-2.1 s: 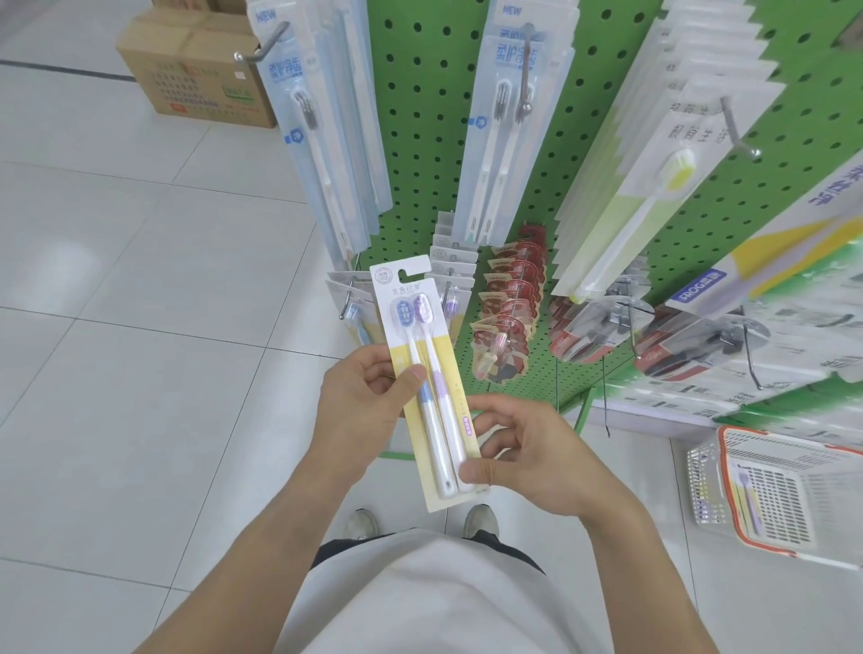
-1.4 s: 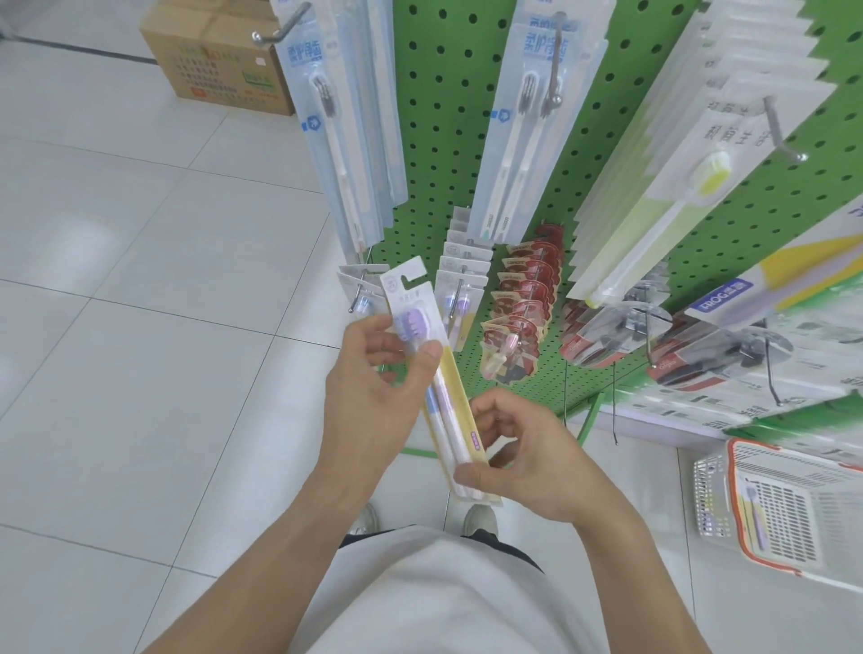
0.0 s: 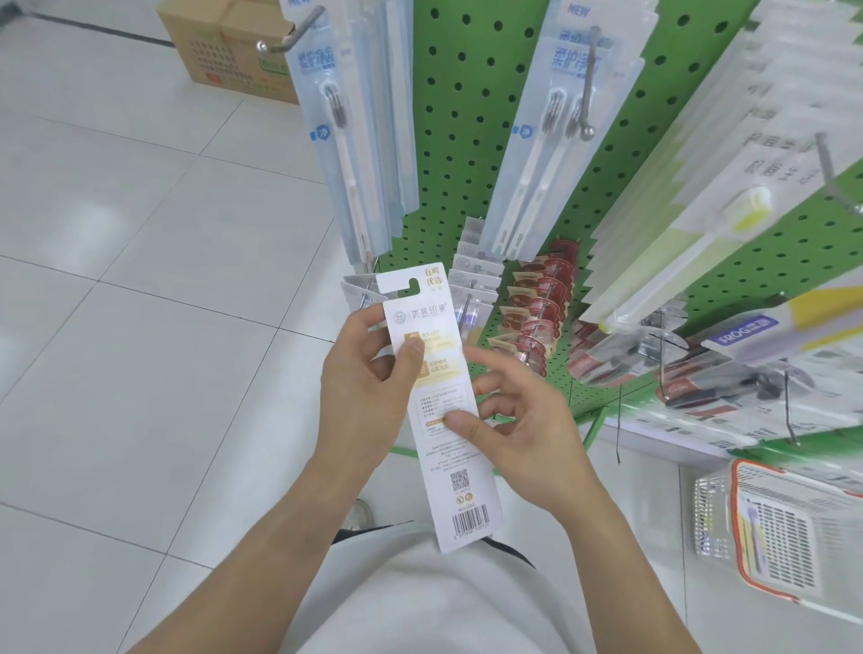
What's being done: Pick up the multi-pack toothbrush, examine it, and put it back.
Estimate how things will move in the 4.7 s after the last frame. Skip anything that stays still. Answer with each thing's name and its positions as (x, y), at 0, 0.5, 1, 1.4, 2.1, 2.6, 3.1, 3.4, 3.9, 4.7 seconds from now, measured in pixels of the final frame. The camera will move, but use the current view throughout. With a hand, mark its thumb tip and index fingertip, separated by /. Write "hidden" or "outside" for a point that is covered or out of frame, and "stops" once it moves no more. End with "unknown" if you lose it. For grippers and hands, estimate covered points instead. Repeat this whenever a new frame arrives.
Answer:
yellow and white twin toothbrush pack: (440, 405) (434, 415) (438, 448) (434, 454) (401, 393) (429, 402) (452, 403) (457, 401) (445, 394) (451, 372)
left hand: (416, 339)/(407, 313) (422, 348)/(403, 328) (435, 389)/(411, 351) (431, 423)/(408, 357) (396, 366)/(357, 321) (410, 360)/(396, 355) (449, 383)/(448, 351) (435, 369)/(432, 339) (379, 302)/(365, 282) (406, 316)/(411, 300)
right hand: (449, 414)/(460, 352) (442, 431)/(453, 362) (434, 457)/(453, 382) (431, 454)/(448, 386) (441, 447)/(423, 397) (408, 446)/(423, 361) (435, 416)/(442, 369) (468, 384)/(458, 380) (467, 384)/(460, 386) (470, 355)/(465, 376)

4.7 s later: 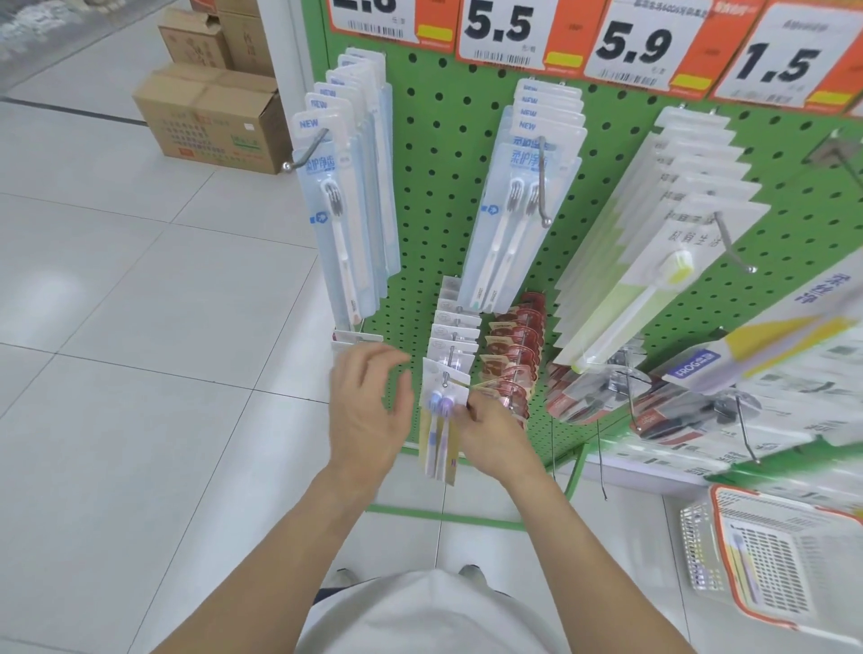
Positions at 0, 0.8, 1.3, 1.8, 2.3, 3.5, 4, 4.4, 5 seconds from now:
yellow and white twin toothbrush pack: (441, 421) (444, 386) (447, 398) (448, 395) (441, 401) (438, 396) (438, 392) (440, 375) hidden
yellow and white twin toothbrush pack: (450, 355) (450, 355) (460, 343) (466, 351) (455, 365) (412, 380) (396, 415) (408, 464) (457, 473)
left hand: (397, 371)/(401, 355) (425, 349)/(437, 331) (425, 334)/(440, 335) (431, 337)/(442, 334) (415, 340)/(431, 338) (391, 367)/(391, 362) (363, 361)/(370, 356) (361, 374)/(361, 369) (437, 400)/(428, 374)
right hand: (458, 403)/(455, 424) (472, 369)/(455, 368) (468, 370)/(456, 368) (470, 369)/(456, 365) (470, 367)/(455, 365) (460, 365)/(456, 376) (459, 363)/(458, 373) (434, 383)/(442, 358) (469, 404)/(461, 388)

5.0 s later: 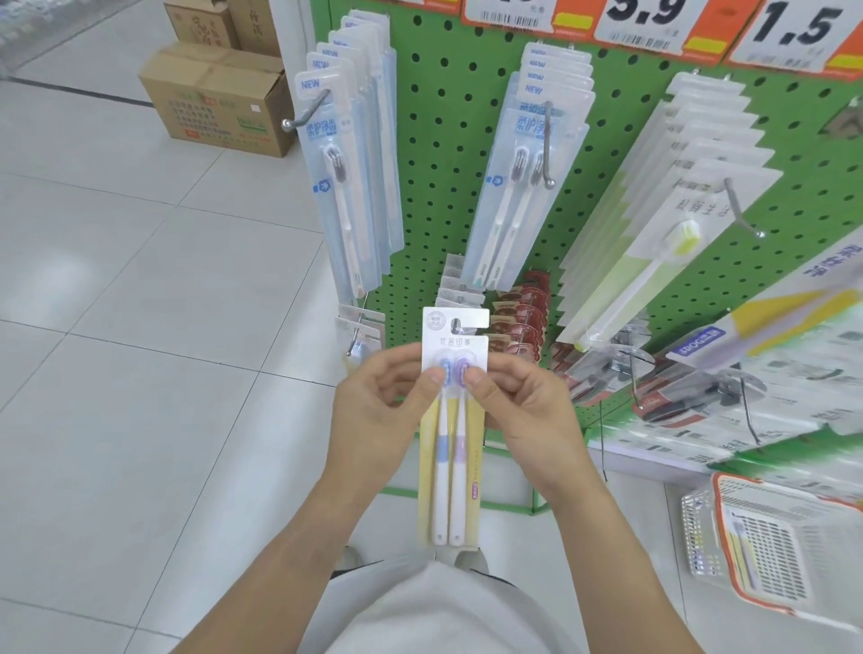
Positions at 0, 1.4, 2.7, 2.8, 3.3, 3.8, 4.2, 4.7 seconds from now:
yellow and white twin toothbrush pack: (452, 425) (444, 416) (450, 378) (451, 375) (451, 392) (450, 396) (451, 396) (456, 381)
left hand: (438, 373)/(430, 347) (435, 387)/(431, 371) (439, 409)/(436, 379) (442, 411)/(434, 381) (440, 420)/(436, 396) (439, 424)/(436, 399) (440, 425)/(437, 403) (447, 436)/(441, 407)
right hand: (470, 376)/(462, 361) (457, 415)/(457, 401) (460, 446)/(459, 401) (460, 447)/(461, 400) (461, 459)/(460, 408) (460, 475)/(459, 412) (470, 465)/(458, 423) (467, 448)/(460, 411)

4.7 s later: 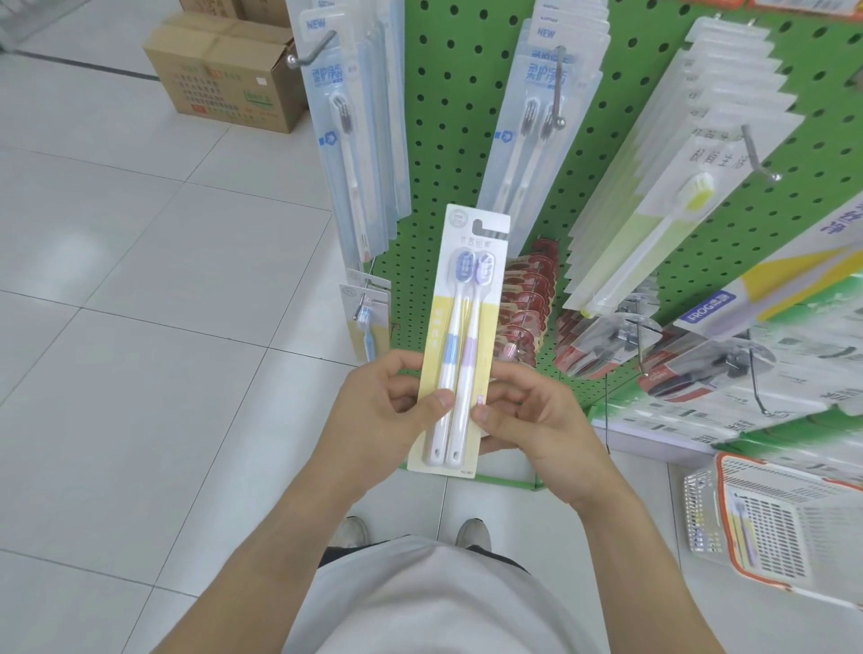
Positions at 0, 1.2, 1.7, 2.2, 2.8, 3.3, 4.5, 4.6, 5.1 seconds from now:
yellow and white twin toothbrush pack: (460, 341) (449, 381) (448, 394) (455, 399) (445, 413) (449, 406) (423, 364) (426, 363) (430, 361)
left hand: (450, 394)/(445, 367) (439, 369)/(454, 350) (423, 349)/(420, 330) (431, 356)/(433, 338) (423, 339)/(426, 326) (446, 387)/(429, 325) (430, 366)/(392, 308) (436, 372)/(400, 307) (426, 358)/(407, 315)
right hand: (470, 407)/(464, 372) (448, 389)/(454, 340) (453, 398)/(469, 351) (462, 378)/(484, 340) (438, 412)/(460, 340) (443, 403)/(460, 333) (458, 451)/(450, 373) stops

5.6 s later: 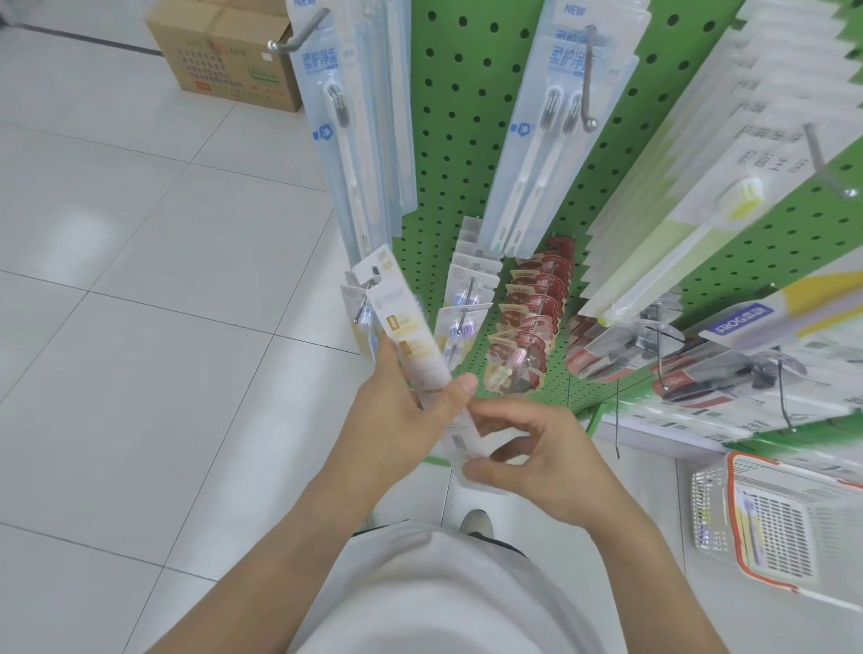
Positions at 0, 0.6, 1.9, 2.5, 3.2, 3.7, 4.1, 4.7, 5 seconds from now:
yellow and white twin toothbrush pack: (422, 367) (438, 380) (453, 386) (460, 369) (454, 341) stops
yellow and white twin toothbrush pack: (469, 289) (469, 289) (469, 289) (469, 289) (469, 289) (469, 290) (469, 286) (451, 281) (423, 284)
left hand: (475, 375)/(427, 319) (432, 389)/(451, 384) (436, 356)/(442, 301) (388, 315)/(379, 278) (421, 325)/(441, 289) (447, 270)/(460, 258) (448, 271)/(459, 270) (416, 267)/(427, 269) (407, 270)/(415, 268)
right hand: (467, 466)/(455, 408) (457, 440)/(457, 410) (465, 359)/(472, 308) (462, 350)/(458, 303) (480, 318)/(477, 298) (481, 313)/(470, 299) (477, 314)/(468, 305) (472, 313)/(469, 314) (473, 310)/(468, 312)

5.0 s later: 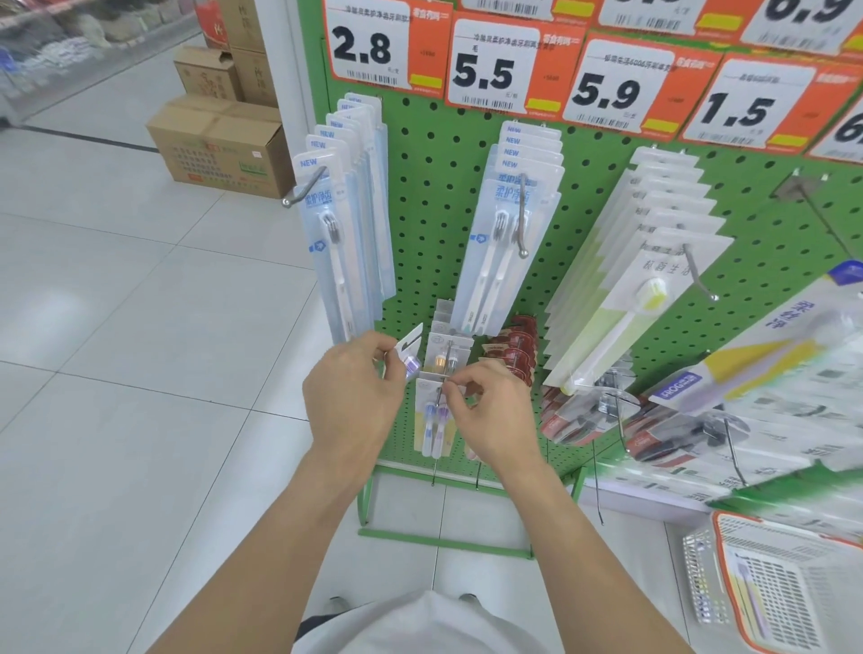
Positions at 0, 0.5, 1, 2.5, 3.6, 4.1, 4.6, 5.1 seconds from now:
yellow and white twin toothbrush pack: (433, 418) (431, 417) hidden hidden hidden hidden (431, 459) (431, 459)
yellow and white twin toothbrush pack: (403, 364) (391, 408) (432, 464) (435, 457) (435, 464) (444, 469) (424, 471) (446, 492)
left hand: (388, 352)/(396, 350) (365, 353)/(371, 348) (391, 375)/(385, 360) (411, 465)/(416, 440) (422, 472)/(416, 445) (427, 477)/(420, 446) (438, 475)/(444, 440) (420, 489)/(445, 480)
right hand: (449, 384)/(445, 385) (451, 390)/(450, 368) (447, 414)/(441, 402) (435, 477)/(437, 445) (446, 532)/(436, 469) (454, 568)/(442, 473) (429, 553)/(418, 488) (473, 441)/(481, 419)

